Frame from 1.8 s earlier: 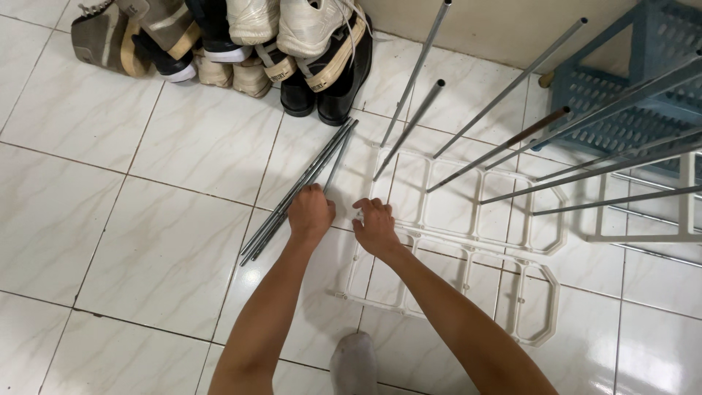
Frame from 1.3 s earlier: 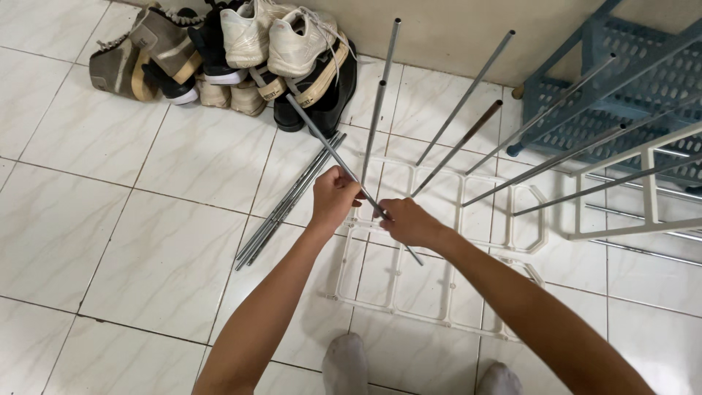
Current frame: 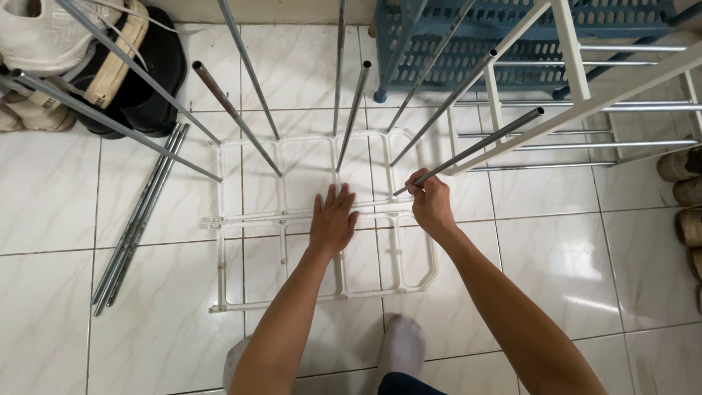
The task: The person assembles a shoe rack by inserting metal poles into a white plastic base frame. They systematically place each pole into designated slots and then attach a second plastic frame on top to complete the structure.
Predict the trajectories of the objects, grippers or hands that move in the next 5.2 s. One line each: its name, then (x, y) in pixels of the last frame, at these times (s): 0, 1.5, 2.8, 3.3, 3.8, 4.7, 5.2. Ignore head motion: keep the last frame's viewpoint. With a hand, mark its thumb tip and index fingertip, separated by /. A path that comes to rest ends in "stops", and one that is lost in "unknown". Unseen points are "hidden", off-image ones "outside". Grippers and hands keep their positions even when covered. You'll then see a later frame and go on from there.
white plastic frame with metal poles: (324, 178) (320, 162) (324, 154) stops
gray metal pole: (469, 151) (447, 158) (463, 147) stops
dark gray metal pole: hidden hidden (138, 224) (138, 224) (144, 218) (174, 192) (255, 124)
left hand: (355, 213)/(352, 195) (341, 195)/(347, 194) (274, 224)/(279, 213) (180, 223)/(172, 205) (169, 223)/(159, 209) (175, 191)/(170, 191) (266, 178)/(258, 160)
right hand: (415, 186)/(411, 183) (407, 181)/(404, 182) (296, 215)/(295, 204) (221, 214)/(220, 205) (216, 221)/(218, 213) (226, 234)/(227, 228) (309, 199)/(309, 200)

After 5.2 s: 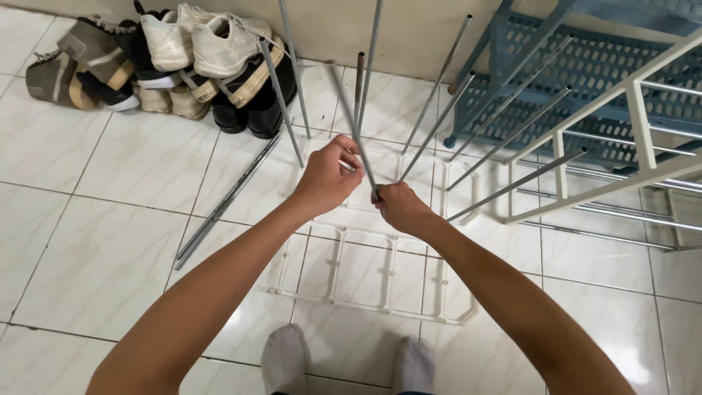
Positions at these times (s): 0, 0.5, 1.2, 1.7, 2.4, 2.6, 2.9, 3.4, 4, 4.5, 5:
dark gray metal pole: (354, 134) (470, 164) (454, 167) (452, 156) (444, 160) (448, 162) (444, 160) (449, 166) stops
gray metal pole: (227, 203) (227, 203) (227, 203) (227, 203) (227, 203) (227, 203) (227, 203) (227, 203) (227, 203) (239, 203) (249, 221)
left hand: (360, 172)/(356, 157) (373, 228)/(379, 204) (380, 233)/(380, 206) (380, 232)/(380, 205) (381, 230)/(381, 203) (381, 230)/(381, 203) (382, 229)/(381, 202) (373, 220)/(372, 197) (287, 194)/(284, 185) (247, 202)/(244, 190) (245, 204)/(240, 205)
right hand: (378, 204)/(378, 204) (415, 199)/(411, 197) (412, 200)/(409, 199) (413, 197)/(407, 197) (413, 199)/(406, 198) (410, 200)/(405, 200) (408, 200)/(405, 198) (393, 237)/(401, 229) (307, 210)/(307, 198) (282, 209)/(284, 199) (286, 215)/(288, 206)

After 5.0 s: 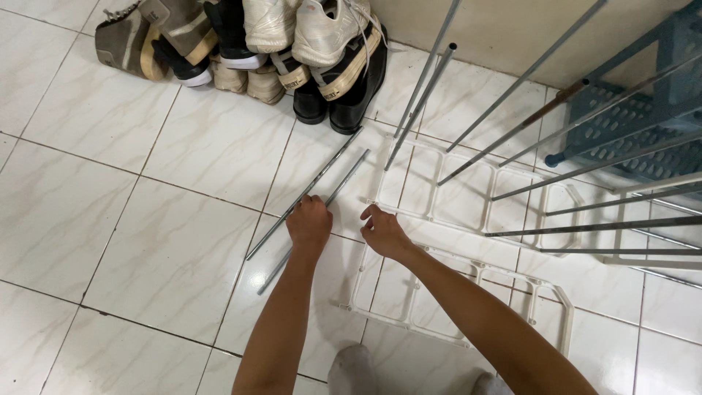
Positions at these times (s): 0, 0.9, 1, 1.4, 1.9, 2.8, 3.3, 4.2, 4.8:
gray metal pole: (314, 222) (445, 161) (499, 173) (572, 202) (543, 204) (512, 205) (523, 208) stops
left hand: (320, 211)/(315, 211) (448, 197)/(446, 193) (463, 203)/(461, 196) (411, 227)/(411, 204) (404, 234)/(407, 210) (404, 229)/(405, 209) (404, 231)/(403, 210) (389, 219)/(386, 197) (315, 217)/(309, 204)
right hand: (365, 229)/(365, 219) (444, 237)/(446, 235) (459, 235)/(457, 232) (461, 225)/(465, 222) (457, 222)/(458, 218) (447, 220)/(448, 217) (452, 221)/(452, 220) (410, 233)/(424, 236) (379, 221)/(382, 209)

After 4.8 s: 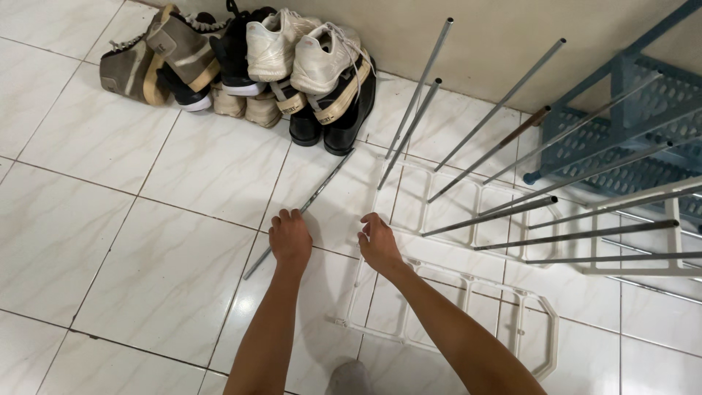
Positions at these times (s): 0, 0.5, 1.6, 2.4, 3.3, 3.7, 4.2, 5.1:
shiny metal pole: (298, 214) (337, 201) (355, 185) (391, 195) (384, 183) (382, 187) (386, 179) (388, 184)
left hand: (300, 232)/(295, 219) (340, 223)/(335, 223) (371, 206)/(368, 205) (387, 214)/(385, 210) (377, 216)/(378, 211) (382, 215)/(377, 210) (374, 214)/(379, 211) (377, 219)/(379, 217)
right hand: (362, 234)/(365, 222) (390, 243)/(386, 231) (396, 258)/(384, 229) (386, 256)/(376, 229) stops

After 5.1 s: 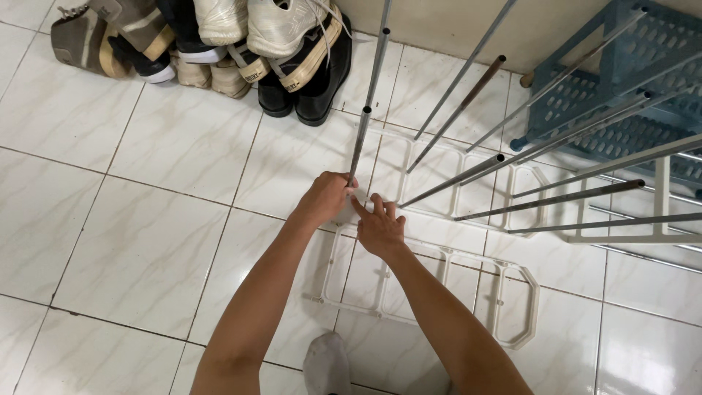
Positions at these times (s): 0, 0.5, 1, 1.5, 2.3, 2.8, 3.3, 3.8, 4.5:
white plastic frame with metal poles: (450, 182) (450, 182) (450, 182) (450, 182) (450, 182) (450, 182) (450, 182) (455, 169) (454, 171)
white plastic frame: (430, 285) (430, 285) (430, 285) (434, 276) (424, 236) stops
gray metal pole: (605, 224) (605, 224) (605, 224) (605, 224) (605, 224) (605, 224) (605, 224) outside outside
dark gray metal pole: (548, 201) (548, 201) (548, 201) (548, 201) (548, 201) (548, 201) (548, 201) (567, 159) (613, 237)
gray metal pole: (452, 182) (452, 182) (452, 182) (452, 182) (452, 182) (452, 182) (452, 182) (456, 147) (478, 217)
shiny metal pole: (358, 150) (363, 158) (350, 131) (350, 131) (350, 131) (350, 131) (350, 131) (342, 96) (315, 168)
left hand: (350, 188)/(353, 186) (349, 190)/(352, 184) (357, 192)/(343, 185) (401, 253)/(398, 243) (391, 210)/(388, 206) (393, 191)/(392, 188) (421, 164)/(407, 166) (425, 161)/(421, 149) (423, 169)/(423, 144)
right hand: (362, 226)/(354, 198) (363, 227)/(355, 197) (403, 244)/(401, 234) (447, 257)/(456, 262) (437, 218)/(446, 224) (451, 214)/(455, 219) (461, 186)/(474, 193) (467, 186)/(483, 173) (467, 198)/(482, 176)

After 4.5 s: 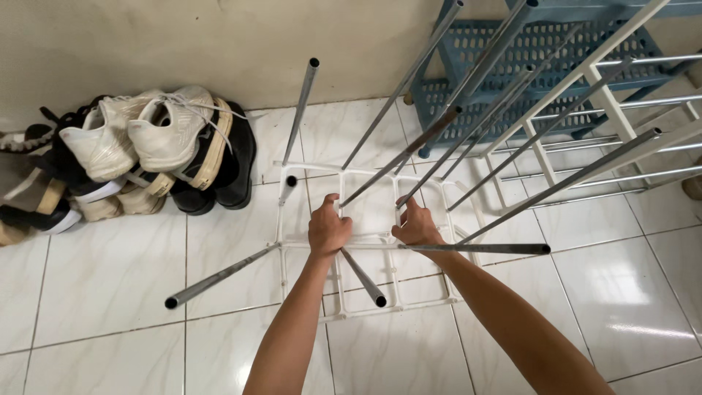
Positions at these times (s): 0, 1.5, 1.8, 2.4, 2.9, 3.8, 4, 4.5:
white plastic frame with metal poles: (378, 206) (374, 189) (374, 178) (360, 170) (376, 172) (430, 165) (426, 168) (418, 178)
gray metal pole: (557, 188) (625, 166) hidden hidden hidden hidden hidden hidden
dark gray metal pole: (475, 248) (520, 296) (565, 376) hidden hidden hidden hidden hidden
gray metal pole: (362, 275) (363, 363) outside hidden hidden hidden hidden hidden
shiny metal pole: (224, 274) (177, 377) outside hidden hidden hidden hidden hidden
left hand: (344, 220)/(336, 197) (333, 222)/(317, 199) (335, 213)/(318, 182) (316, 212)/(308, 173) (323, 203)/(309, 191) (338, 172)/(333, 178) (340, 174)/(335, 180) (338, 185)/(326, 193)
right hand: (396, 227)/(401, 203) (399, 205)/(400, 182) (415, 175)/(401, 170) (403, 184)/(396, 164) (419, 185)/(429, 180) (459, 160)/(471, 166) (454, 170)/(467, 176) (439, 188)/(449, 191)

